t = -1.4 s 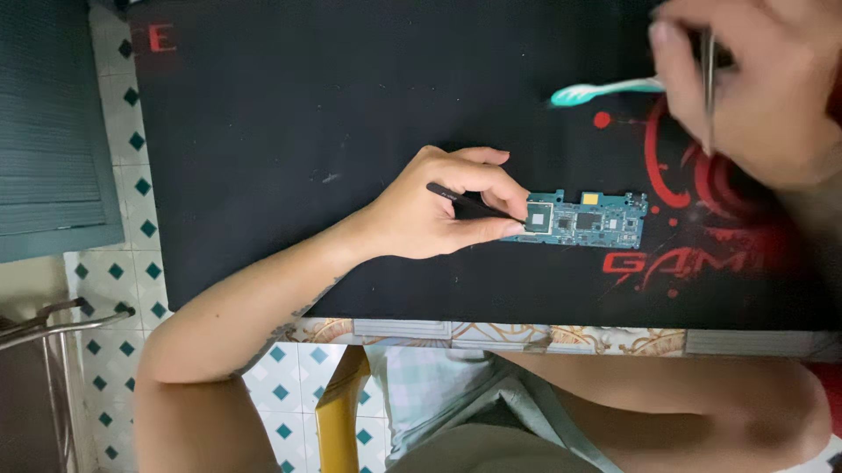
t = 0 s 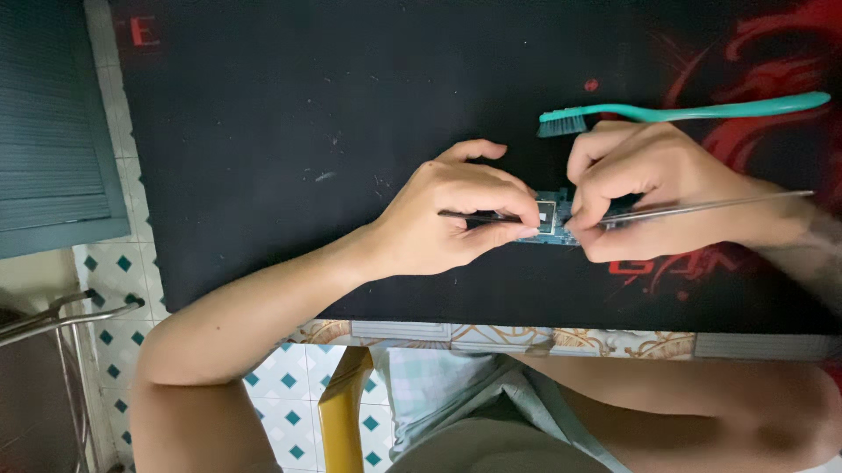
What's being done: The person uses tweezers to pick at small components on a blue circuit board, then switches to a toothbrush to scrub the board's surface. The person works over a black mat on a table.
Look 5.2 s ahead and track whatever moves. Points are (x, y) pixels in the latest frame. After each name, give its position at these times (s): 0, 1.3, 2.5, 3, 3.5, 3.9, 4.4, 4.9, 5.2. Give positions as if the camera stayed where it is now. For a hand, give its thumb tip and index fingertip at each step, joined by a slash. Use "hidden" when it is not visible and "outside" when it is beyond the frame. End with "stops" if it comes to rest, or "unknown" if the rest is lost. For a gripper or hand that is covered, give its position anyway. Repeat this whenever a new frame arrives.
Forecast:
right hand: (573, 240)/(588, 240) (565, 237)/(590, 236) (565, 234)/(591, 239) (564, 231)/(592, 236) (561, 230)/(591, 235) (564, 225)/(592, 232) (561, 227)/(593, 232) stops

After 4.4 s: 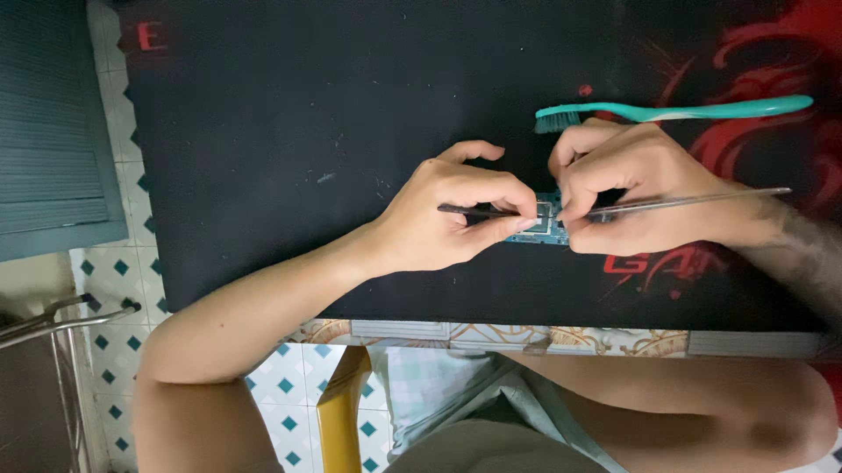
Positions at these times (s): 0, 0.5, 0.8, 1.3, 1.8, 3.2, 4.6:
black tweezers: (485, 213) (485, 213) (487, 219) (486, 212) (486, 212) (483, 209) (481, 229)
silver perforated tweezers: (672, 202) (674, 203) (674, 203) (673, 202) (675, 200) (673, 195) (669, 219)
left hand: (528, 216)/(524, 222) (527, 215)/(524, 223) (531, 222)/(530, 225) (531, 216)/(527, 223) (528, 215)/(527, 220) (525, 211)/(522, 218) (528, 228)/(508, 237)

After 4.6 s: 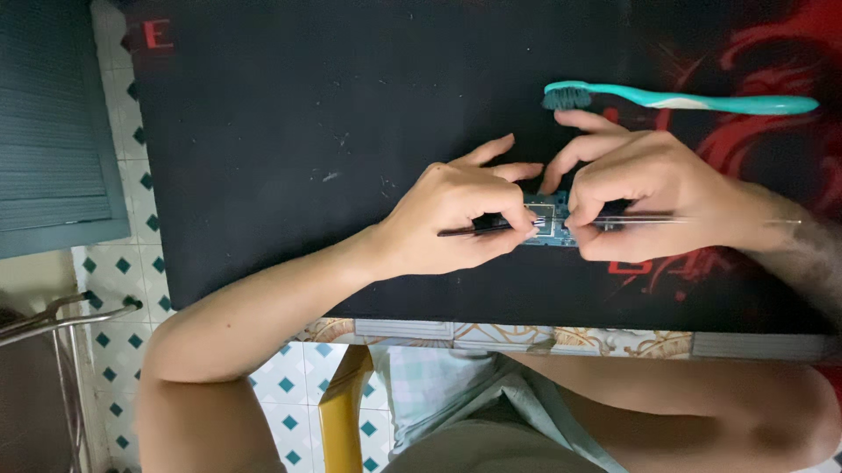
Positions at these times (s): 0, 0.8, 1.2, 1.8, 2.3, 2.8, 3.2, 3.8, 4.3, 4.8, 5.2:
black tweezers: (485, 229) (485, 228) (485, 227) (484, 223) (480, 220) (472, 213) (472, 214) (471, 210) stops
silver perforated tweezers: (674, 219) (675, 215) (676, 212) (678, 208) (677, 210) (666, 215) (667, 217) (650, 213) (650, 223) (670, 222) (653, 216)
left hand: (532, 228)/(513, 236) (529, 223)/(517, 235) (531, 226)/(515, 233) (532, 221)/(512, 233) (526, 217)/(510, 227) (524, 215)/(504, 221) (524, 220)/(506, 223) (520, 219)/(501, 224) (519, 215)/(501, 220) stops
right hand: (568, 238)/(599, 237) (564, 237)/(594, 234) (565, 239)/(590, 237) (562, 233)/(588, 232) (560, 232)/(588, 228) (560, 229)/(583, 235) (558, 234)/(578, 234) (549, 233)/(557, 229) (554, 235)/(558, 230) (564, 234)/(589, 236) (557, 232)/(564, 233)

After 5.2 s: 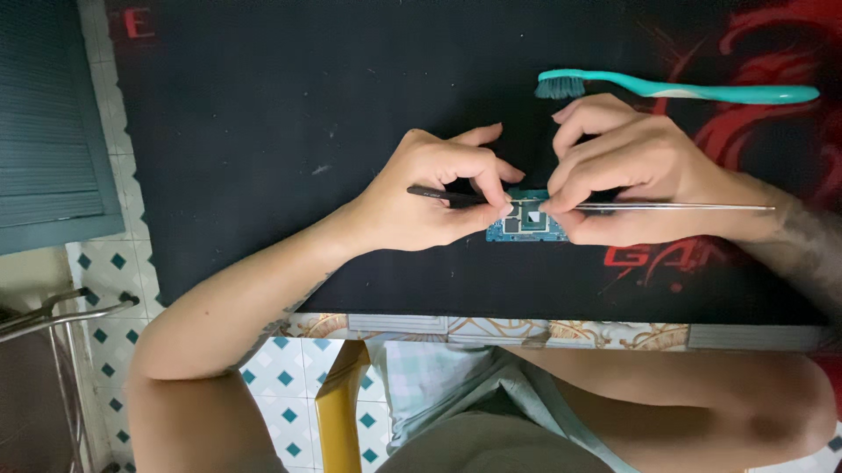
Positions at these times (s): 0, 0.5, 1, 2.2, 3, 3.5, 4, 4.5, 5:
black tweezers: (460, 197) (460, 198) (459, 198) (463, 199) (464, 200) (463, 200) (463, 200) (457, 214) (460, 214)
silver perforated tweezers: (650, 206) (656, 204) (649, 203) (654, 204) (666, 207) (670, 202) (668, 198) (649, 220) (652, 224)
left hand: (512, 206)/(494, 208) (513, 204)/(493, 211) (512, 205)/(493, 209) (517, 207)/(499, 210) (514, 209)/(500, 210) (514, 206)/(498, 211) (513, 209)/(498, 210) (513, 232)/(493, 230) (513, 229)/(493, 231)
right hand: (552, 224)/(559, 224) (554, 225)/(558, 223) (551, 223)/(552, 221) (551, 222)/(560, 221) (560, 228)/(577, 222) (557, 221)/(580, 223) (556, 221)/(579, 223) (547, 233)/(551, 226) (551, 245)/(564, 240)

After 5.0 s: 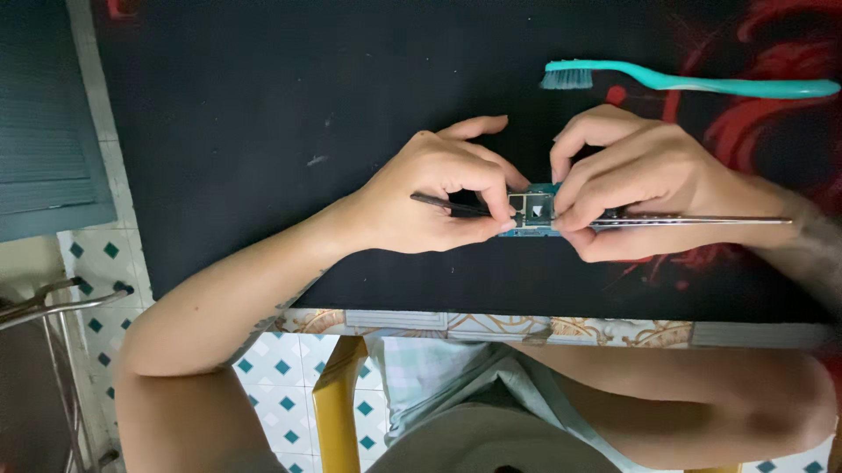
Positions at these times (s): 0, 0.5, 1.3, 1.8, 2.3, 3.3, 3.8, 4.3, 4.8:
black tweezers: (462, 209) (461, 209) (462, 209) (461, 208) (450, 130) (414, 141) (415, 146) (421, 166) (449, 210)
silver perforated tweezers: (663, 221) (664, 225) (673, 226) (679, 212) (624, 230) (580, 235) (561, 229) (627, 191) (680, 176)
blue circuit board: (543, 212) (543, 212) (543, 212) (543, 212) (521, 202) (534, 232) (534, 234) (550, 242) (550, 242)
left hand: (517, 224)/(496, 227) (518, 222)/(495, 224) (517, 225)/(496, 224) (514, 223)/(496, 218) (524, 158)/(508, 151) (479, 155)/(468, 154) (475, 156)/(468, 150) (481, 172)/(477, 157) (503, 219)/(505, 210)
right hand: (557, 241)/(570, 237) (559, 245)/(572, 240) (559, 243)/(581, 241) (561, 237)/(586, 233) (554, 234)/(554, 211) (517, 244)/(514, 218) (508, 258)/(501, 205) (541, 174)/(540, 158) (562, 182)/(572, 176)

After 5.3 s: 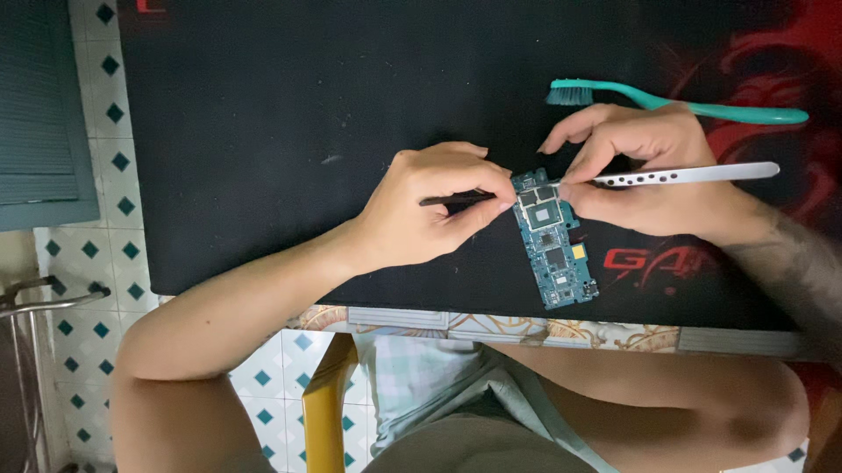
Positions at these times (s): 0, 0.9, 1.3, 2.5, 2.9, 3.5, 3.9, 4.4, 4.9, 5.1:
black tweezers: (467, 198) (463, 219) (465, 227) (470, 198) (469, 197) (467, 195) (466, 196) (467, 197) (468, 196) (468, 202)
silver perforated tweezers: (662, 176) (667, 170) (695, 185) (650, 161) (669, 154) (661, 184) (650, 186) (660, 190) (652, 195) (662, 202)
left hand: (511, 200)/(510, 202) (514, 224)/(510, 227) (516, 248)/(517, 237) (511, 200)/(505, 201) (512, 195)/(506, 205) stops
right hand: (552, 191)/(570, 190) (558, 186)/(577, 187) (575, 216)/(604, 219) (549, 189)/(560, 183) (564, 184)/(584, 185) (553, 201)/(579, 202) (548, 196)/(570, 200) (550, 195)/(580, 202) (551, 198)/(580, 206) (559, 188)/(587, 204)

